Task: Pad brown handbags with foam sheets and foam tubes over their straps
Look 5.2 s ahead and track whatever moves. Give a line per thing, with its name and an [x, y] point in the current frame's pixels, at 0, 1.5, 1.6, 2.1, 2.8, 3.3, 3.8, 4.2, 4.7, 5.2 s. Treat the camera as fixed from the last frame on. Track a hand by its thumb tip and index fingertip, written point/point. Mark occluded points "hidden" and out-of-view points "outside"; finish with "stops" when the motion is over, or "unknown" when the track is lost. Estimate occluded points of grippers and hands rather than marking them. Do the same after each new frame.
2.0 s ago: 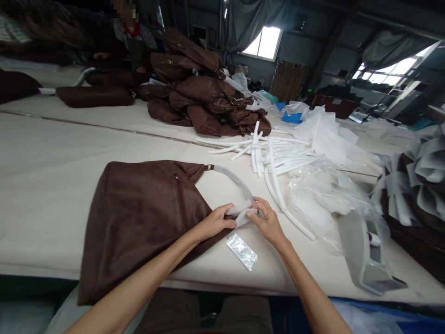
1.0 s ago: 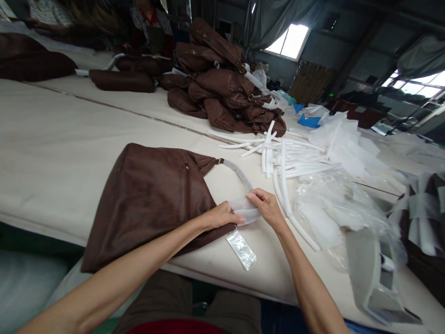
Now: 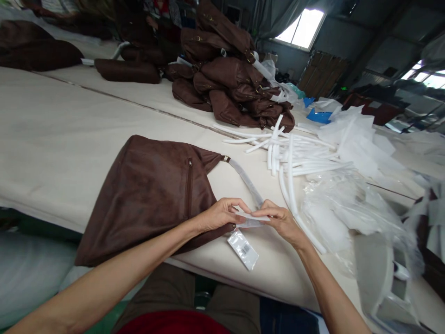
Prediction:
brown handbag: [153, 193] [213, 180] [214, 180] [221, 182] [227, 189] [171, 191] [175, 184] [178, 184] [178, 183] [174, 189]
small white foam wrap: [250, 219] [254, 210] [257, 211] [264, 214] [265, 213] [263, 217] [262, 215] [263, 215] [257, 215] [260, 223]
piece of clear tape: hidden hidden hidden [411, 299] outside [297, 246] [261, 219] [265, 223] hidden hidden
left hand: [246, 224]/[249, 216] [257, 214]/[248, 216] [261, 214]/[252, 216] [267, 219]/[259, 220] [268, 219]/[259, 219] [266, 220]/[259, 222] [263, 217]/[255, 221] [264, 215]/[257, 222] [262, 212]/[264, 213] [264, 221]/[266, 211]
right hand: [260, 219]/[253, 215] [357, 253]/[352, 253] [418, 286]/[411, 287] [415, 295]/[416, 303] outside [301, 251]/[296, 256] [266, 220]/[266, 232] [266, 224]/[265, 231] [259, 215]/[255, 217] [262, 210]/[262, 216]

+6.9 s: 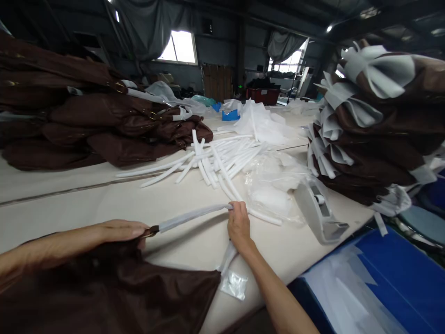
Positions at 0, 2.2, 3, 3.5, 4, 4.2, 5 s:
brown handbag: [115, 297] outside outside outside outside outside outside
small white foam wrap: hidden hidden hidden [171, 269] [159, 252] [158, 270] [157, 267]
left hand: [143, 226]/[143, 234] [170, 272]/[165, 270] [156, 272]/[158, 266] [150, 273]/[149, 276] [146, 271]/[150, 245] [147, 274]/[155, 255] [147, 276]/[160, 258]

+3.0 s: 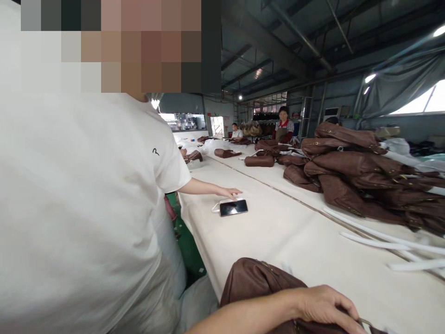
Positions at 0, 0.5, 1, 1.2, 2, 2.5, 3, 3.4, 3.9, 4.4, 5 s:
brown handbag: [268, 288] outside outside outside outside outside outside outside outside outside outside
small white foam wrap: hidden outside [378, 326] outside outside [381, 331] [379, 324] [378, 329] [378, 328] outside outside
left hand: outside/[357, 330] outside outside/[366, 302] outside/[377, 326] outside outside/[372, 331] outside outside [377, 329]/[377, 332] outside [370, 331]/[368, 328]

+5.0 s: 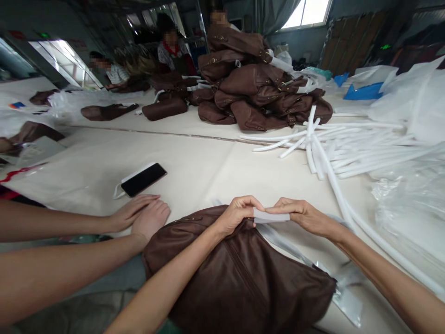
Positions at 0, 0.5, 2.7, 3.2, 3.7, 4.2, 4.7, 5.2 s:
brown handbag: [240, 278] [237, 278] hidden hidden hidden [219, 283] [219, 276] [222, 279]
piece of clear tape: hidden hidden hidden outside outside [290, 229] [265, 219] [263, 224]
right hand: [281, 214]/[266, 213] [280, 213]/[268, 217] outside outside outside [295, 235]/[296, 245] [268, 219]/[272, 233] [266, 224]/[266, 227]

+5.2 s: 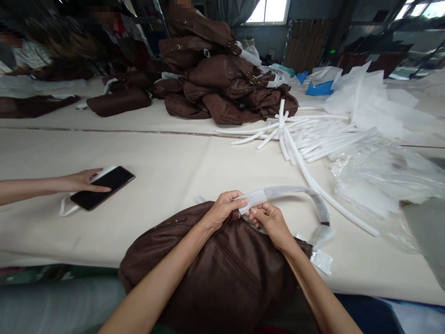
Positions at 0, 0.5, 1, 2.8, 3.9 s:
brown handbag: [216, 269] [214, 256] [214, 251] [219, 228] [243, 224]
small white foam wrap: [252, 200] [251, 199] [256, 206] [196, 159] [196, 159]
left hand: [251, 201]/[248, 206] [249, 199]/[253, 198] [254, 206]/[254, 195] [172, 190]/[168, 185] [243, 271]/[251, 241]
right hand: [252, 210]/[252, 214] [248, 204]/[249, 206] [250, 197]/[255, 201] [282, 210]/[284, 208] [313, 226]/[307, 219]

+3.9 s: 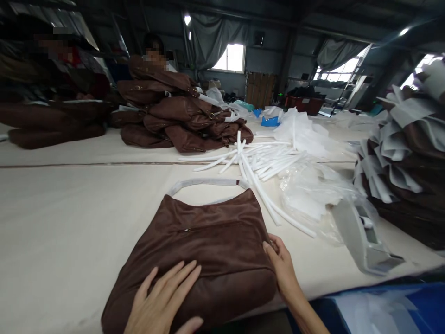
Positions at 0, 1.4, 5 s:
brown handbag: [198, 255] [224, 210] [208, 210]
left hand: [197, 314]/[202, 272] [165, 236]/[171, 234] unknown
right hand: [264, 242]/[262, 236] [247, 228]/[244, 233] [349, 318]/[349, 315]

